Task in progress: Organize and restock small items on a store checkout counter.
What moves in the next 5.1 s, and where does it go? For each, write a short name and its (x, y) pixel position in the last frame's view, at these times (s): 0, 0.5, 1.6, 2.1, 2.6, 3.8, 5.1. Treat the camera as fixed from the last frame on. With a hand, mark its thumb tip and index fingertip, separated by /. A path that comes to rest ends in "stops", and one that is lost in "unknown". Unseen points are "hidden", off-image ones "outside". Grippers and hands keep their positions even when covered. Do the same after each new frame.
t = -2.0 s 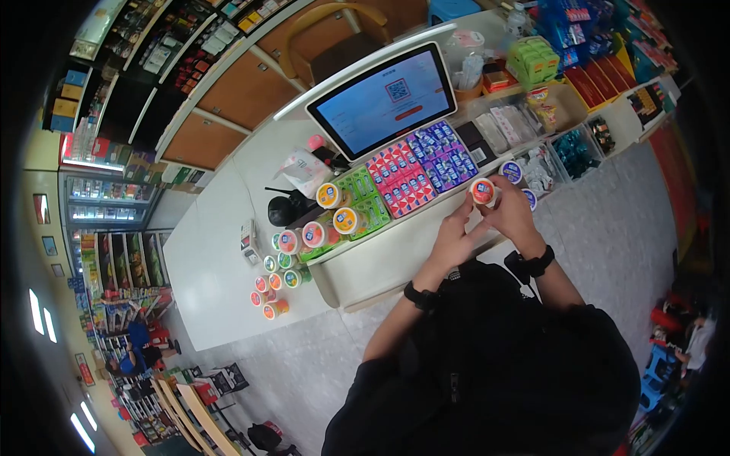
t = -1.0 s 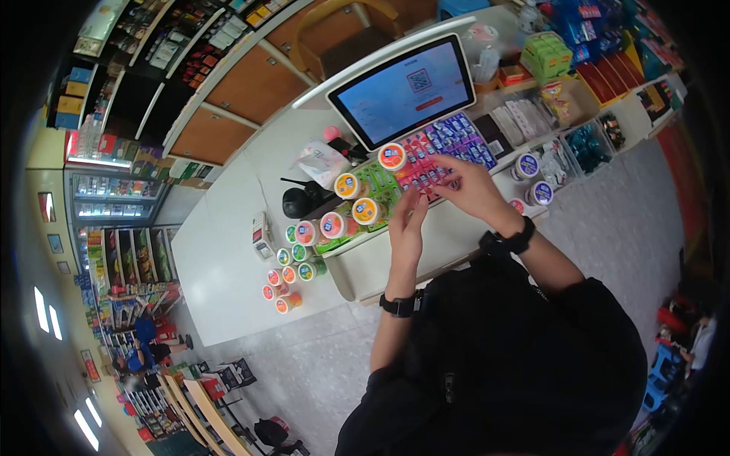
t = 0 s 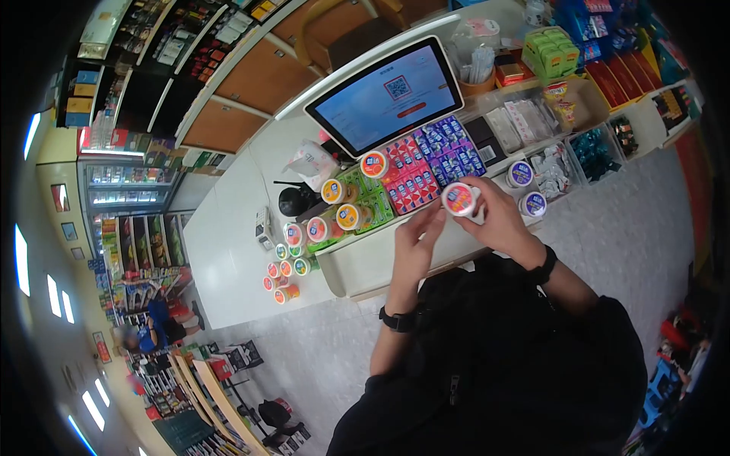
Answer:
pink-lidded gum bottle: (459, 199) (396, 201) stops
purple-lidded gum bottle: (520, 174) (520, 174) (525, 173) (499, 151) (466, 134) (458, 131) (458, 131)
purple-lidded gum bottle: (534, 204) (534, 204) (534, 204) (534, 204) hidden (532, 200) (448, 169)
left hand: (435, 214)/(433, 202) (395, 220)/(391, 205) (527, 184)/(512, 176) (505, 180)/(483, 163) (466, 157)/(454, 148) (527, 211)/(515, 207) (500, 235)/(500, 228)
right hand: (454, 218)/(457, 179) (403, 218)/(404, 182) (529, 190)/(531, 166) (504, 170)/(502, 144) (476, 152)/(472, 123) (534, 216)/(535, 187) (569, 210)/(570, 195)

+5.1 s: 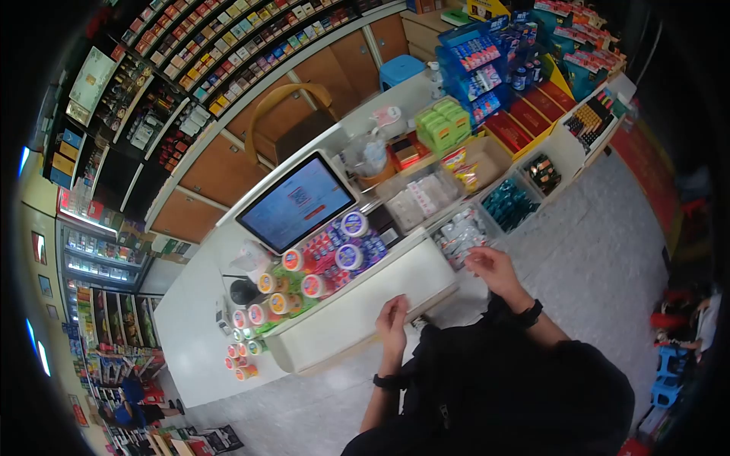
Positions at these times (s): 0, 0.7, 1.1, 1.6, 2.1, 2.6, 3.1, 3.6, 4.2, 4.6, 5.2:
green lozenge tin: hidden hidden (441, 138) (441, 138) (447, 132) (436, 187) stops
green lozenge tin: hidden hidden hidden hidden hidden (463, 127) (462, 124) (501, 137) (510, 134) stops
green lozenge tin: hidden hidden hidden hidden hidden (440, 130) (440, 130) (440, 130) (439, 126) (467, 124) (519, 131)
left hand: (401, 304)/(404, 297) (525, 243)/(517, 242) (491, 236)/(482, 230) (468, 216)/(455, 210) (478, 182)/(462, 177) (431, 190)/(436, 188) (439, 169)/(455, 167) (468, 143)/(458, 141) (451, 130)/(444, 117) (477, 126)/(463, 128) (488, 119)/(475, 109)
right hand: (466, 266)/(466, 253) (562, 224)/(558, 219) (511, 188)/(509, 182) (447, 145)/(437, 115) (458, 129)/(449, 119) (442, 180)/(435, 169) (476, 126)/(467, 113) (516, 122)/(516, 124) (523, 128)/(527, 122) (510, 138)/(505, 132) (528, 130)/(530, 126)

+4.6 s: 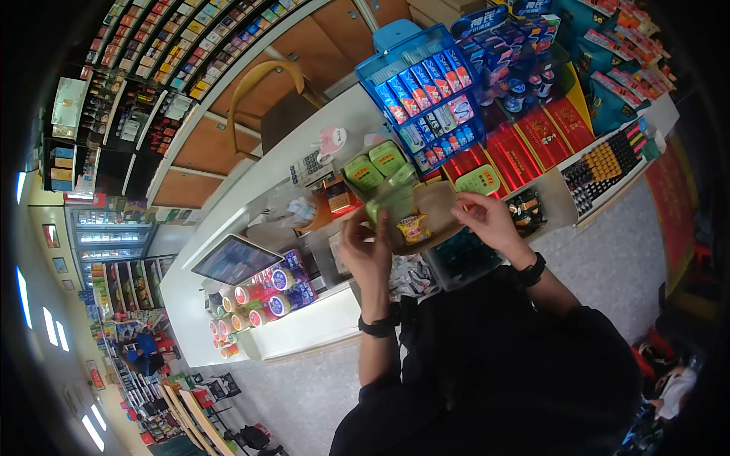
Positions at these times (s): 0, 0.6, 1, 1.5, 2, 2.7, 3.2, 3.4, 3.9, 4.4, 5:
green lozenge tin: (390, 201) (484, 190) stops
green lozenge tin: (400, 177) (400, 177) (395, 184) (439, 214) stops
green lozenge tin: (363, 173) (363, 173) (363, 173) (363, 173) (360, 168) (370, 205) (427, 281) (422, 273) stops
green lozenge tin: (388, 158) (388, 158) (388, 158) (388, 158) (388, 158) (388, 158) (388, 158) (388, 158) (388, 158) (395, 180) (465, 262)
left hand: (395, 215)/(379, 211) (422, 194)/(405, 180) (395, 193)/(381, 181) (412, 234)/(404, 226) (379, 180)/(365, 161) (363, 226)/(344, 218) (404, 285)/(407, 282) (409, 277)/(410, 277) (407, 279)/(410, 278) (406, 282)/(412, 288) (442, 273)/(446, 276)
right hand: (455, 215)/(456, 198) (497, 191)/(506, 181) (499, 197)/(504, 188) (451, 217)/(455, 200) (451, 224)/(442, 210) (448, 239)/(449, 220) (434, 279)/(442, 278) (431, 274)/(438, 270) (377, 206)/(367, 184) (402, 185)/(390, 177) (465, 268)/(472, 254)

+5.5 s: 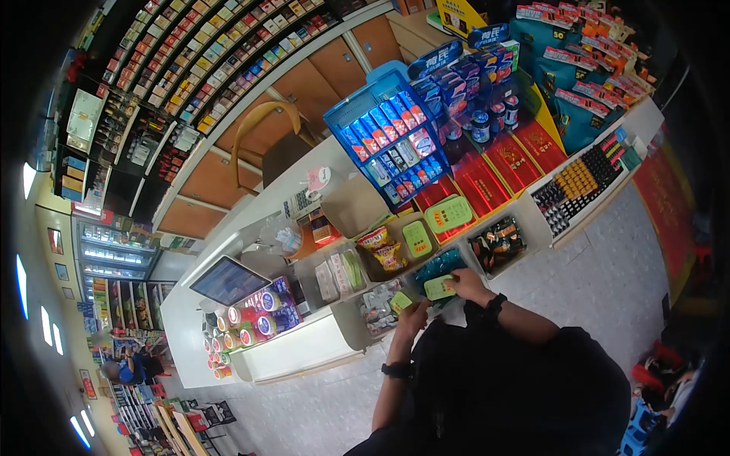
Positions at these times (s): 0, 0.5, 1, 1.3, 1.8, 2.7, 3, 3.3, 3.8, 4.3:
green lozenge tin: (446, 215) (446, 215) (446, 215) (447, 211) (440, 219) (416, 241) (414, 233) stops
green lozenge tin: (452, 213) (452, 213) (452, 213) (450, 207) (442, 215) (406, 237) (399, 243) stops
green lozenge tin: (440, 287) (440, 288) (440, 285) (440, 285) (436, 284) (438, 283) (425, 289) stops
left hand: (424, 298)/(429, 306) (414, 307)/(421, 313) (416, 305)/(424, 313) (426, 287)/(432, 297) (459, 262)/(459, 271) (436, 268)/(433, 271) (423, 262)/(424, 267) (427, 263)/(427, 266) (439, 205)/(454, 212) (439, 192)/(451, 191)
right hand: (444, 280)/(452, 277) (445, 290)/(453, 281) (455, 236)/(461, 206) (453, 231)/(461, 188) (456, 219)/(450, 190) (426, 234)/(414, 216) (423, 245)/(410, 213) (412, 199)/(407, 171) (392, 118)/(384, 96) (403, 127)/(400, 110)

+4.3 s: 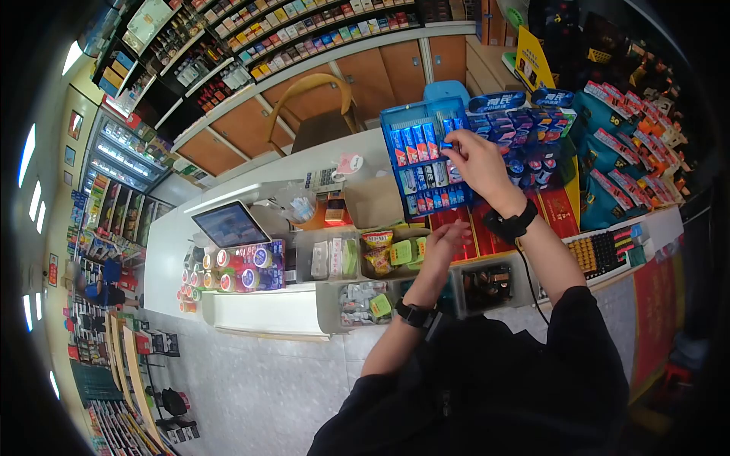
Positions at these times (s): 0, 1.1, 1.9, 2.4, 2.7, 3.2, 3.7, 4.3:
blue and red gum pack: (447, 146) hidden (444, 241) (443, 241) (440, 238) (443, 241) stops
blue and red gum pack: (449, 129) (447, 132) (459, 239) (452, 240) (449, 237) (452, 241) stops
blue and red gum pack: (460, 125) (460, 125) (460, 125) (460, 125) (457, 125) (482, 206) (460, 241) (460, 242)
left hand: (456, 218)/(465, 222) (449, 213)/(455, 213) (452, 256)/(438, 246) (451, 253)/(438, 244) (465, 248)/(455, 242) (448, 250)/(432, 241) (452, 251)/(443, 252) (445, 249)/(432, 239)
right hand: (449, 151)/(452, 135) (448, 133)/(446, 113) (454, 229)/(454, 223) (459, 156)/(460, 139) (457, 135)/(459, 114) (485, 198)/(484, 189) (457, 236)/(461, 229) (445, 163)/(446, 151)

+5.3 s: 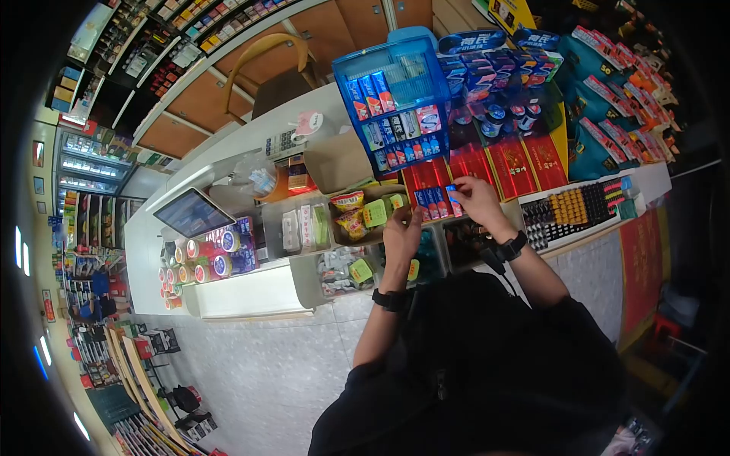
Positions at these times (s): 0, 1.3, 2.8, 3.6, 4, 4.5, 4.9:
blue and red gum pack: (422, 204) (422, 204) (422, 204) (422, 204) (421, 205) (451, 190) (471, 180)
blue and red gum pack: (432, 203) (432, 203) (432, 203) (432, 203) (432, 203) (460, 189) (478, 178)
blue and red gum pack: (441, 202) (441, 202) (441, 202) (441, 202) (441, 202) (468, 187) (486, 177)
blue and red gum pack: (454, 199) (447, 201) (447, 201) (447, 201) (447, 201) (478, 186) (494, 176)
blue and red gum pack: (383, 92) (389, 98) (456, 199) (456, 199) (456, 199) (483, 185) (500, 176)
blue and red gum pack: (371, 96) (371, 96) (370, 91) (471, 182) (465, 197) (489, 184) (505, 176)
left hand: (418, 208)/(407, 207) (391, 153)/(399, 145) (374, 152)/(381, 144) (412, 190)/(416, 188) (418, 199)/(411, 201) (457, 193)/(449, 189) (458, 180)/(454, 182)
right hand: (451, 193)/(454, 183) (394, 103)/(400, 82) (372, 98)/(370, 70) (469, 180)/(469, 164) (467, 193)/(467, 180) (494, 185)/(499, 175) (511, 152)/(512, 143)

